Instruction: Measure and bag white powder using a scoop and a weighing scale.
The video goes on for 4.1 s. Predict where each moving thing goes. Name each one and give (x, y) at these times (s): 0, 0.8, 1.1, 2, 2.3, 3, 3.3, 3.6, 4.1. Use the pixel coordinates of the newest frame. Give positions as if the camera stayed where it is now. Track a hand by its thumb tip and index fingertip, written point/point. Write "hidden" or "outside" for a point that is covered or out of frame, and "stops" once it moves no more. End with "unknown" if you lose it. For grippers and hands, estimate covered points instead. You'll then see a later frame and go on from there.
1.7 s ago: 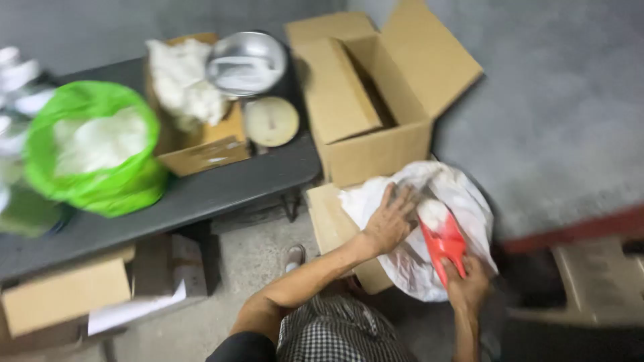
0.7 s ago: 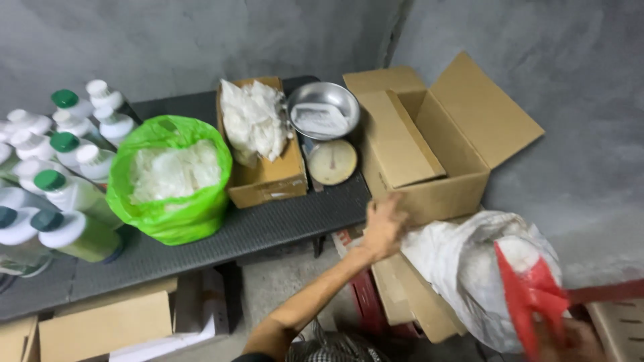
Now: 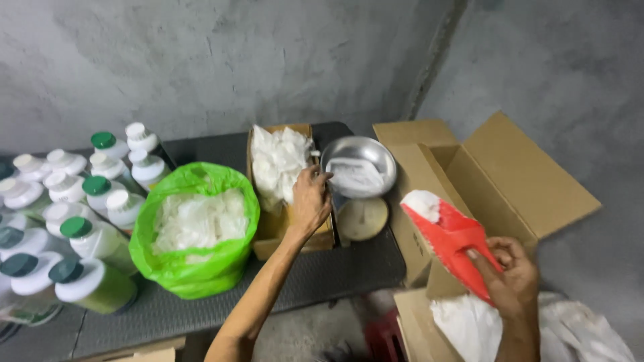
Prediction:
red plastic scoop: (453, 236) (373, 182) (368, 166) (361, 151) (372, 152) (372, 153) (395, 171) (468, 238) outside
small clear plastic bag: (355, 176) (356, 179) (356, 178) (355, 175) (361, 172) (362, 173) (364, 173) (356, 164) (362, 164)
left hand: (326, 189)/(329, 174) (353, 156)/(352, 155) (352, 156)/(350, 153) (352, 147)/(354, 148) (356, 151)/(357, 152) (357, 148)/(361, 147) (358, 148)/(356, 141) (387, 149)/(389, 136) (513, 320)/(506, 289)
right hand: (475, 255)/(487, 245) (384, 187)/(393, 179) (375, 167)/(382, 155) (369, 151)/(373, 142) (378, 151)/(379, 140) (384, 158)/(390, 149) (409, 182)/(417, 178) (482, 257)/(490, 258) outside

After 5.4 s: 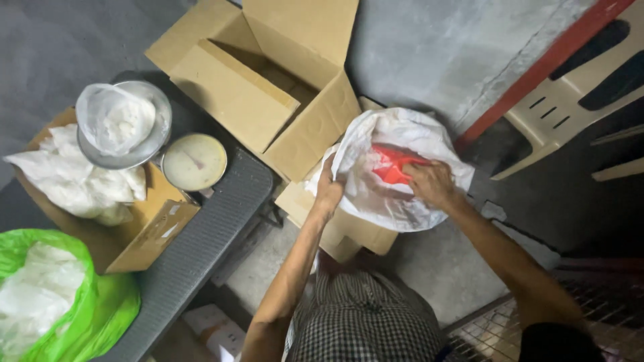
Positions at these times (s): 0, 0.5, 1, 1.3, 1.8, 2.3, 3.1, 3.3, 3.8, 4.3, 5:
red plastic scoop: (395, 165) (382, 174) (403, 177) (409, 181) (418, 169) (323, 154) (104, 130) (83, 128) (56, 115) (47, 123) (25, 113)
small clear plastic bag: (116, 120) (116, 120) (116, 120) (116, 120) (116, 120) (116, 120) (115, 121) (123, 132) (114, 128) (111, 126) (117, 126)
white woven sack: (397, 169) (411, 169) (404, 173) (397, 172) (400, 168) (390, 169) stops
left hand: (343, 181)/(335, 156) (360, 179)/(358, 154) (340, 172)/(335, 134) (332, 169)/(319, 148) (343, 180)/(323, 161) (229, 176)/(228, 167) (91, 114)/(101, 113) (98, 114)/(110, 114) (82, 108)/(91, 106) (75, 106)/(84, 103) (74, 110)/(82, 105)
right hand: (410, 182)/(406, 175) (378, 176)/(379, 168) (417, 192)/(428, 186) (421, 196)/(432, 191) (440, 184)/(451, 179) (355, 162)/(368, 154) (142, 128)/(142, 109) (114, 124)/(110, 107) (95, 107)/(90, 94) (84, 116)/(83, 105) (74, 110)/(67, 97)

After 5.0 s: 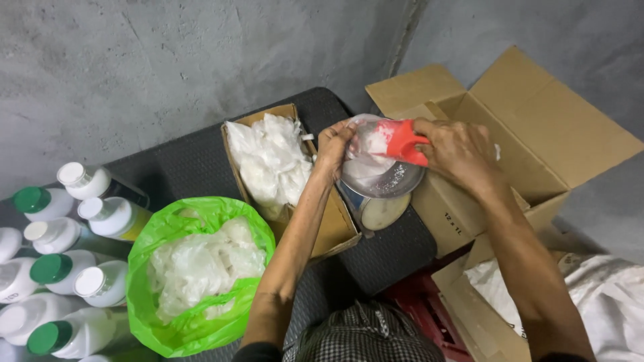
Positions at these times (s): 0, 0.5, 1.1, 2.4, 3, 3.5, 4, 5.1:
red plastic scoop: (396, 142) (414, 149) outside (591, 340) stops
left hand: (355, 125)/(362, 124) (353, 133)/(348, 116) (556, 306)/(583, 299) outside (477, 250)/(486, 241) (343, 172)/(324, 159) (345, 134)/(348, 131) (335, 146)/(342, 137)
right hand: (414, 151)/(413, 136) (438, 161)/(449, 152) outside outside (643, 321)/(629, 305) (437, 171)/(435, 157) (378, 128)/(377, 128) (405, 125)/(395, 122)

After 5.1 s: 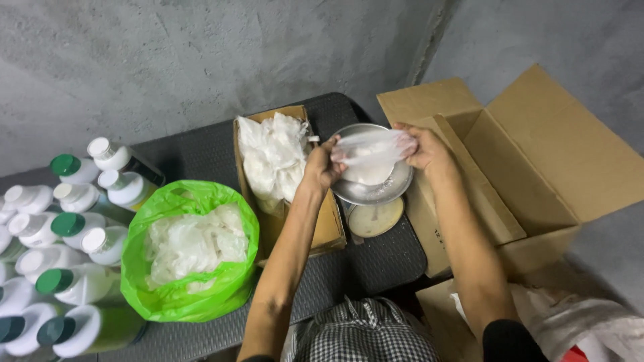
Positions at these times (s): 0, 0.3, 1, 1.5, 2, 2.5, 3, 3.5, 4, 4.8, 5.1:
red plastic scoop: (574, 355) (574, 355) (574, 355) (574, 355) outside outside (555, 345) outside outside (549, 302) (459, 220)
small clear plastic bag: (370, 156) (372, 164) (382, 169) (382, 169) (382, 169) (382, 169) (382, 169) (382, 169) (382, 169) (382, 169) (366, 167)
white woven sack: (574, 327) (574, 327) (574, 327) (574, 327) outside outside outside outside outside (574, 346) (574, 346)
left hand: (334, 143)/(341, 136) (351, 149)/(345, 142) (379, 143)/(362, 119) (483, 243)/(481, 220) (559, 354)/(537, 317) outside/(554, 320) (547, 358)/(552, 326) (557, 342)/(537, 312) (539, 350)/(518, 319) (418, 262)/(416, 244) (339, 173)/(331, 164)
right hand: (406, 130)/(397, 127) (404, 145)/(403, 134) (432, 203)/(428, 185) outside/(633, 349) outside outside (550, 360)/(562, 352) outside outside (583, 333)/(599, 319) (486, 241)/(500, 229)

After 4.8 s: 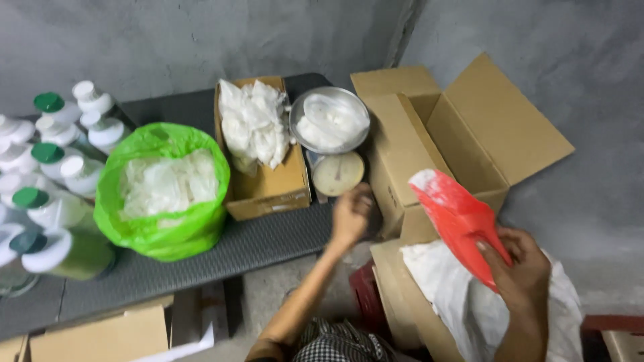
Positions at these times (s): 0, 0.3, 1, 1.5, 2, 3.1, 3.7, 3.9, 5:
red plastic scoop: (459, 221) (396, 159) (350, 105) (345, 110) (360, 115) (495, 318) (487, 308) (481, 283) (486, 308)
small clear plastic bag: (330, 121) (323, 120) (330, 112) (326, 118) (322, 112) (324, 108) stops
white woven sack: (493, 300) (493, 300) (493, 300) (493, 300) (493, 300) (490, 285) (486, 295) (487, 297) (493, 286)
left hand: (364, 204)/(363, 190) (298, 122)/(294, 118) (315, 107)/(320, 105) (312, 104)/(317, 100) (305, 106)/(302, 95) (465, 284)/(455, 252) (458, 287)/(449, 253) (457, 289)/(451, 255) (452, 287)/(449, 260)
right hand: (482, 244)/(495, 233) (412, 172)/(424, 163) (355, 110)/(359, 99) (358, 111)/(348, 107) (370, 128)/(371, 118) (509, 337)/(522, 327) (499, 324)/(509, 315) (484, 301)/(497, 294) (502, 327)/(508, 327)

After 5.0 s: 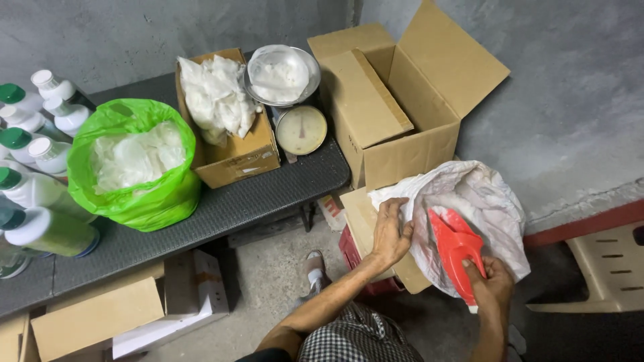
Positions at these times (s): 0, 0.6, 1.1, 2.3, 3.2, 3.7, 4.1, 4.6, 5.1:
red plastic scoop: (457, 249) (483, 240) (382, 148) (262, 44) (465, 233) (438, 219) stops
white woven sack: (461, 227) (461, 228) (461, 224) (461, 224) (442, 223) (461, 224) stops
left hand: (411, 225)/(405, 200) (402, 222)/(402, 213) (305, 143)/(302, 132) (252, 59)/(253, 54) (437, 209)/(440, 216) (447, 210)/(454, 218) (476, 207)/(480, 195) (471, 210)/(481, 217) (413, 163)/(415, 146)
right hand: (467, 261)/(473, 260) (497, 261)/(506, 261) (416, 165)/(427, 154) (304, 76)/(303, 66) (478, 253)/(494, 255) (502, 212)/(509, 196) (504, 206)/(480, 197) (481, 209)/(479, 199) (458, 174)/(462, 160)

